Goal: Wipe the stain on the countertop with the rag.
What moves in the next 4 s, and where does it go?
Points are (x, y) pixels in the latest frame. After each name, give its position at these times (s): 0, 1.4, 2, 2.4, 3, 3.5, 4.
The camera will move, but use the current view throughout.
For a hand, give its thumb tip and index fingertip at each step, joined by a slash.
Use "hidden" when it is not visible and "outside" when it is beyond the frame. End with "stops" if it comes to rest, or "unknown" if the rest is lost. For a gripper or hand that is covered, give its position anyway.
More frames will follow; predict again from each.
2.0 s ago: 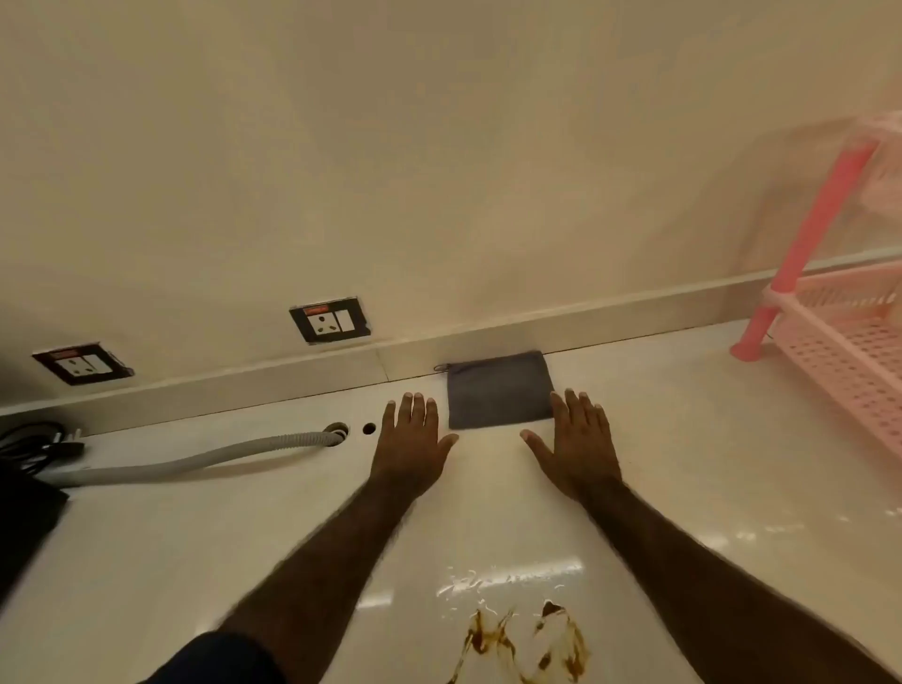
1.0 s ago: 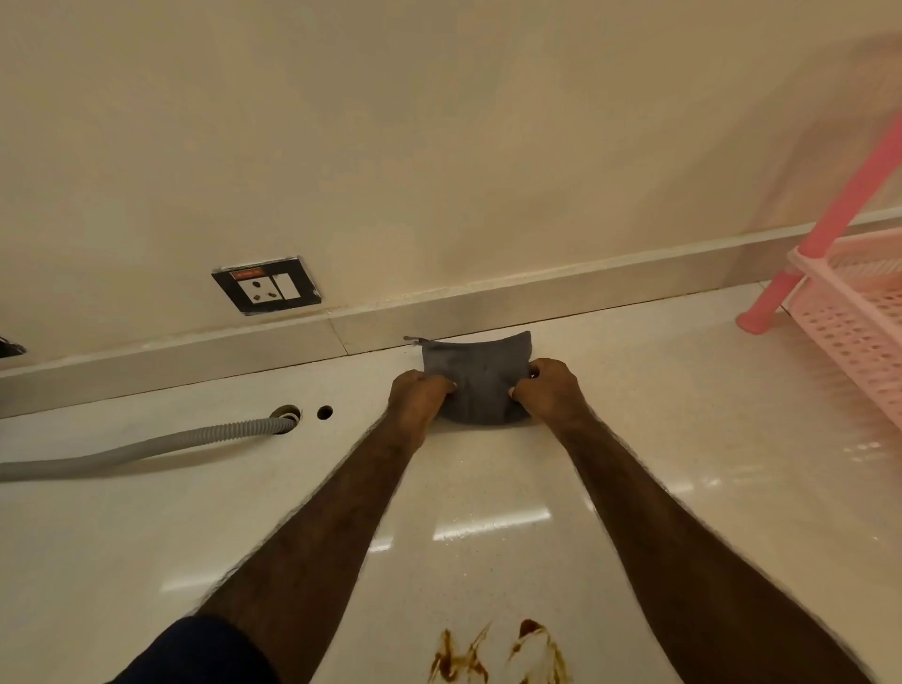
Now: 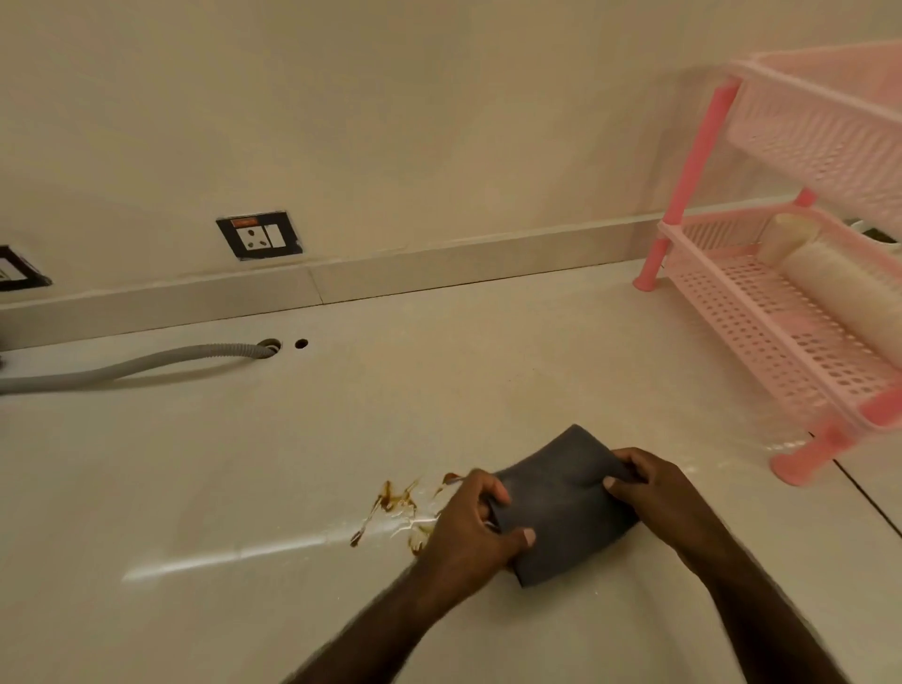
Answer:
dark grey rag: (562, 503) (537, 528) (485, 536) (518, 586) (481, 488) (523, 476) (546, 574)
left hand: (534, 538)/(508, 504) (292, 544)/(263, 500) (295, 546)/(265, 502) (298, 546)/(267, 505) (299, 542)/(264, 502) stops
right hand: (609, 480)/(600, 465) (491, 511)/(548, 474) (436, 529)/(483, 476) (466, 576)/(521, 522) (445, 489)/(468, 440) (476, 473)/(504, 427) (503, 572)/(534, 512)

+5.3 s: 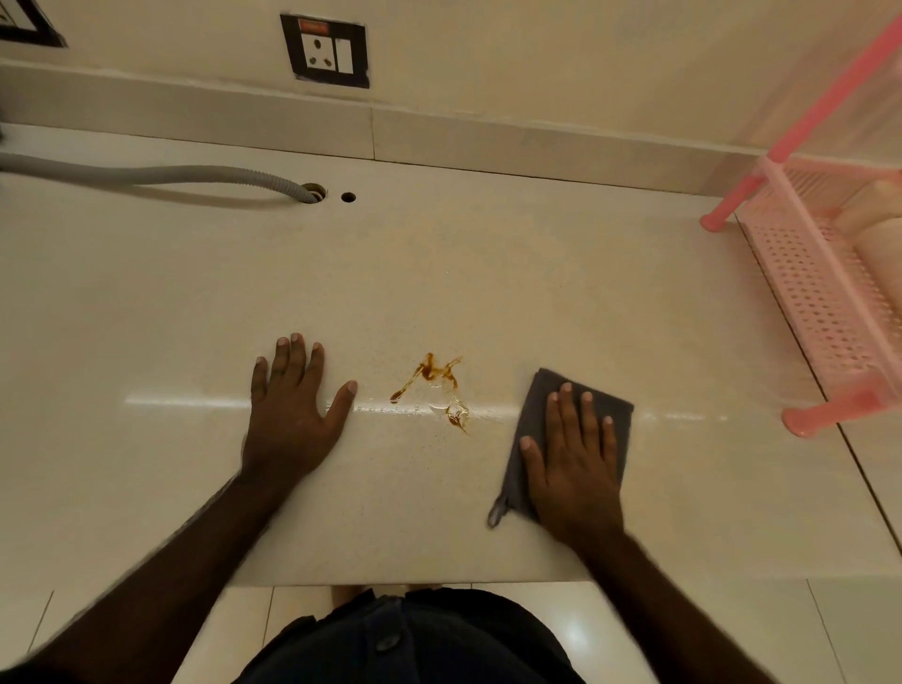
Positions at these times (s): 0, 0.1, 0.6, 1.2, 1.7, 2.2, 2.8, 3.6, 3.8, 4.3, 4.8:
dark grey rag: (567, 451) (524, 464) (551, 347) (530, 459) (517, 346) (575, 428) (497, 376) (477, 400) (522, 433) (457, 416) (490, 340)
left hand: (345, 383)/(310, 344) (344, 383)/(309, 345) (345, 384)/(309, 344) (344, 384)/(309, 344) (344, 383)/(308, 343) (344, 383)/(309, 344) (344, 384)/(309, 343) (344, 384)/(310, 342) (343, 385)/(310, 343) (309, 381)/(294, 346) (281, 386)/(272, 350)
right hand: (522, 441)/(551, 397) (483, 455)/(512, 406) (513, 332)/(549, 309) (479, 447)/(513, 400) (476, 337)/(508, 303) (530, 425)/(563, 385) (450, 371)/(484, 333) (438, 402)/(465, 354) (484, 433)/(510, 382) (412, 415)/(445, 365) (443, 338)/(475, 302)

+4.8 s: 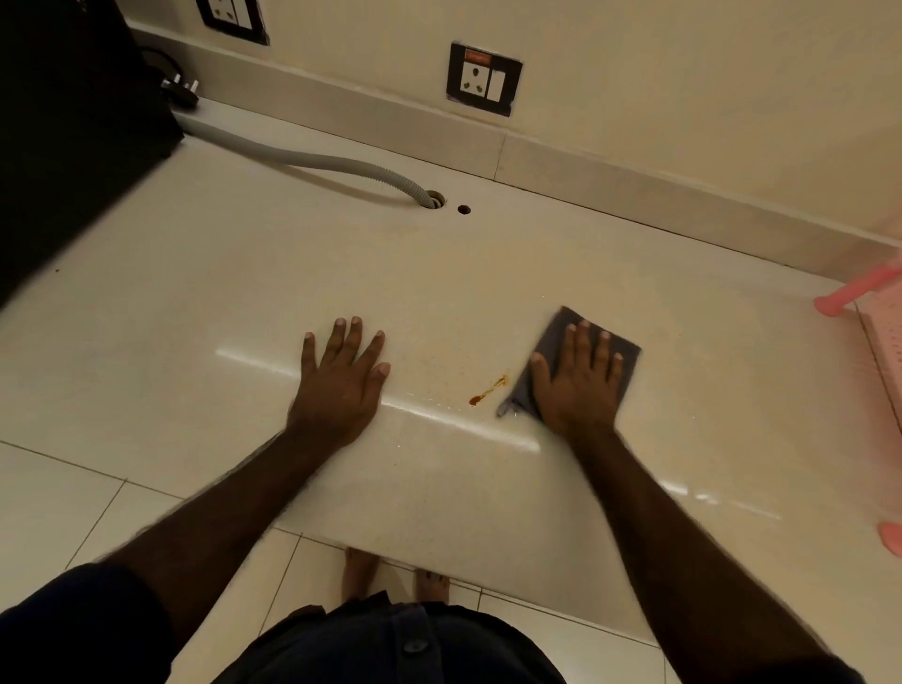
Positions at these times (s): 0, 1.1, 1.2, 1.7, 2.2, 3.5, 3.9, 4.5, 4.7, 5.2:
dark grey rag: (575, 369) (497, 383) (533, 370) (529, 312) (552, 413) (577, 495) (465, 353) (448, 381) (441, 361) (341, 398)
left hand: (380, 364)/(376, 331) (382, 364)/(375, 328) (382, 364)/(375, 329) (384, 366)/(376, 330) (384, 365)/(375, 329) (386, 367)/(375, 329) (371, 357)/(362, 321) (442, 376)/(442, 331) (438, 356)/(437, 314) (338, 397)/(326, 352)
right hand: (531, 356)/(567, 330) (457, 378)/(489, 336) (506, 364)/(544, 331) (489, 304)/(525, 275) (518, 416)/(545, 367) (537, 481)/(575, 439) (425, 350)/(453, 310) (473, 396)/(491, 355) (452, 366)/(471, 328) (350, 410)/(362, 360)

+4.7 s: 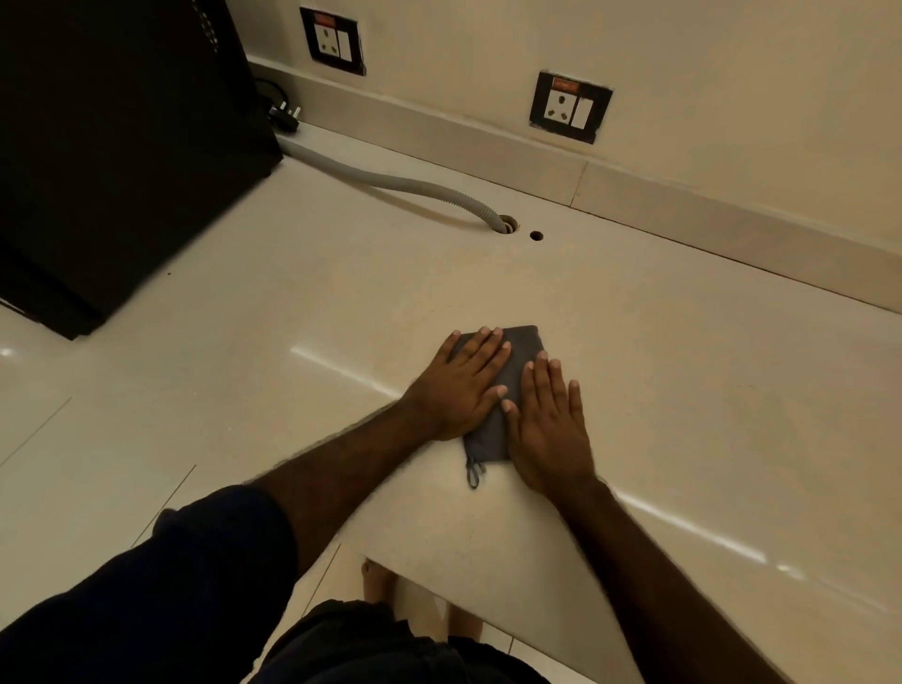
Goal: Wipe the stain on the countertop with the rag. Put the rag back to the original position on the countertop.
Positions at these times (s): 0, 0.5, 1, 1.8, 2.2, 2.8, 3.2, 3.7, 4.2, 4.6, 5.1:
dark grey rag: (500, 392) (399, 419) (547, 445) (507, 505) (663, 570) (559, 506) (483, 557) (510, 584) (503, 586) (596, 567) (699, 398)
left hand: (498, 387)/(501, 344) (396, 418)/(389, 372) (543, 443)/(538, 394) (504, 510)/(495, 450) (660, 575)/(670, 515) (538, 503)/(547, 450) (450, 580)/(453, 507) (471, 539)/(450, 491) (473, 540)/(456, 507) (541, 510)/(538, 488) (650, 346)/(645, 331)
right hand: (512, 400)/(535, 362) (407, 434)/(423, 383) (558, 465)/(577, 415) (526, 530)/(539, 467) (684, 614)/(716, 557) (553, 512)/(587, 468) (480, 577)/(500, 505) (556, 616)/(607, 573) (568, 611)/(583, 623) (690, 564)/(702, 562) (787, 384)/(782, 373)

